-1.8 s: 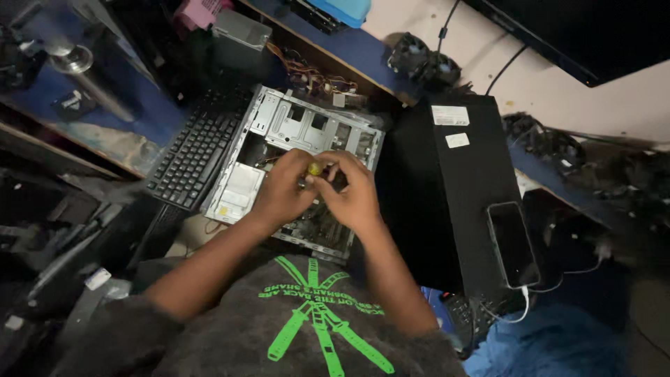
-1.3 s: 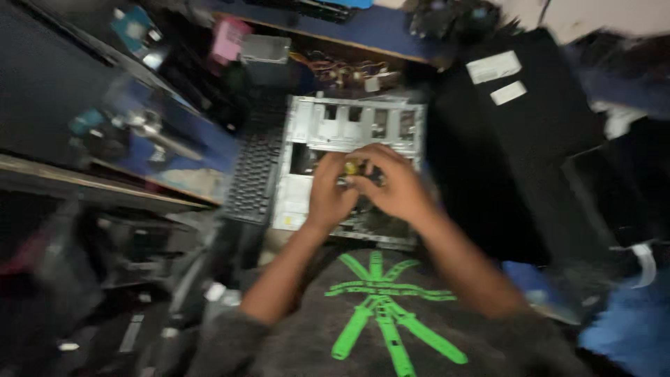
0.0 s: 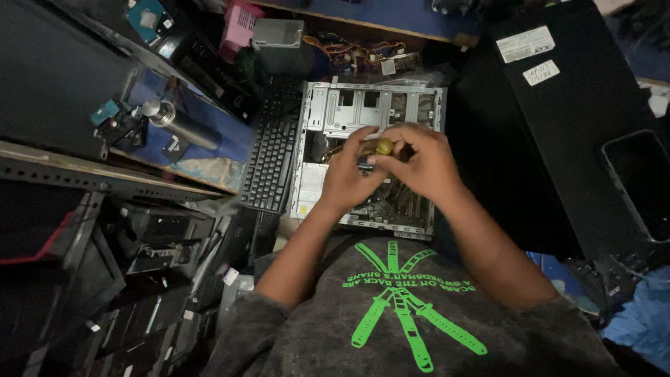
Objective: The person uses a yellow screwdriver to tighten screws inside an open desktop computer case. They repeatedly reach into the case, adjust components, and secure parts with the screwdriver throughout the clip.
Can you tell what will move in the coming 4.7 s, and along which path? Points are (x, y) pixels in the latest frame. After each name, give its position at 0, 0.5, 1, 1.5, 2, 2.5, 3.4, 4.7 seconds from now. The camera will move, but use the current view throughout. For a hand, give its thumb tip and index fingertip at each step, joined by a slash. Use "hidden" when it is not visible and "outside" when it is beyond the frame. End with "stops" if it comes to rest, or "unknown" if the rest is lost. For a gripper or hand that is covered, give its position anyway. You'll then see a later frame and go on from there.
yellow-handled screwdriver: (383, 148) (395, 142) (404, 148) (410, 147) (414, 149) (415, 152) (417, 146) (405, 149)
left hand: (384, 166)/(373, 129) (390, 163)/(380, 131) (399, 162)/(400, 135) (401, 159)/(399, 136) (406, 161)/(405, 139) (408, 165)/(410, 142) (407, 167)/(408, 141) (396, 161)/(392, 137)
right hand: (374, 160)/(385, 137) (391, 157)/(393, 133) (398, 161)/(402, 137) (403, 160)/(413, 137) (406, 163)/(417, 138) (399, 161)/(421, 144) (404, 154)/(421, 138) (393, 163)/(410, 137)

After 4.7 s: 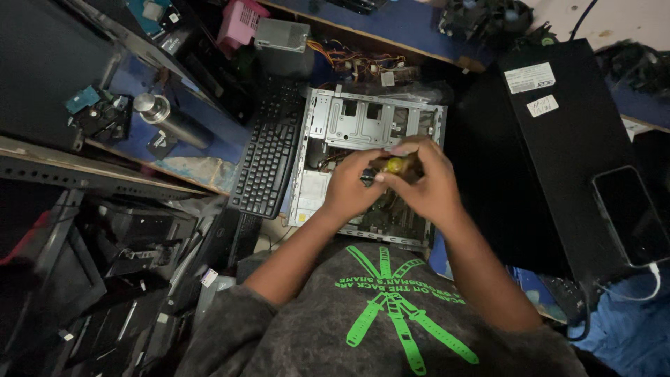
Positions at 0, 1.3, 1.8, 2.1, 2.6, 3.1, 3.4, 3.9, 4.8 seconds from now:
yellow-handled screwdriver: (395, 165) (396, 167) (396, 169) (402, 174) (403, 177) (399, 169) (400, 169) (399, 171) (394, 174)
left hand: (386, 176)/(383, 152) (390, 182)/(392, 157) (392, 181)/(393, 162) (391, 186)/(393, 168) (392, 189)/(393, 169) (393, 187)/(395, 160) (392, 187)/(394, 157) stops
right hand: (383, 179)/(400, 154) (391, 180)/(398, 157) (392, 182)/(396, 158) (384, 181)/(407, 166) (386, 183)/(408, 167) (390, 178)/(405, 164) (390, 182)/(397, 155) (390, 183)/(401, 159) (380, 183)/(399, 166)

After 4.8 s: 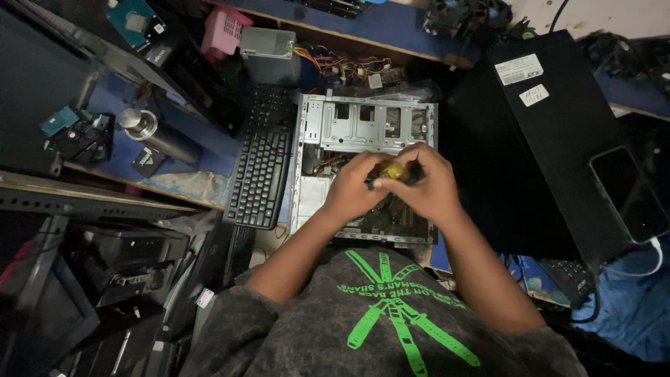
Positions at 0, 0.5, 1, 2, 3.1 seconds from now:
yellow-handled screwdriver: (394, 171) (388, 168) (380, 166) (375, 167) (381, 138)
left hand: (388, 183)/(390, 157) (384, 183)/(381, 142) (372, 182)/(371, 146) (366, 185)/(368, 151) (379, 148)/(380, 115)
right hand: (381, 181)/(398, 163) (374, 178)/(393, 162) (366, 177)/(382, 159) (358, 180)/(370, 165) (389, 122)/(385, 92)

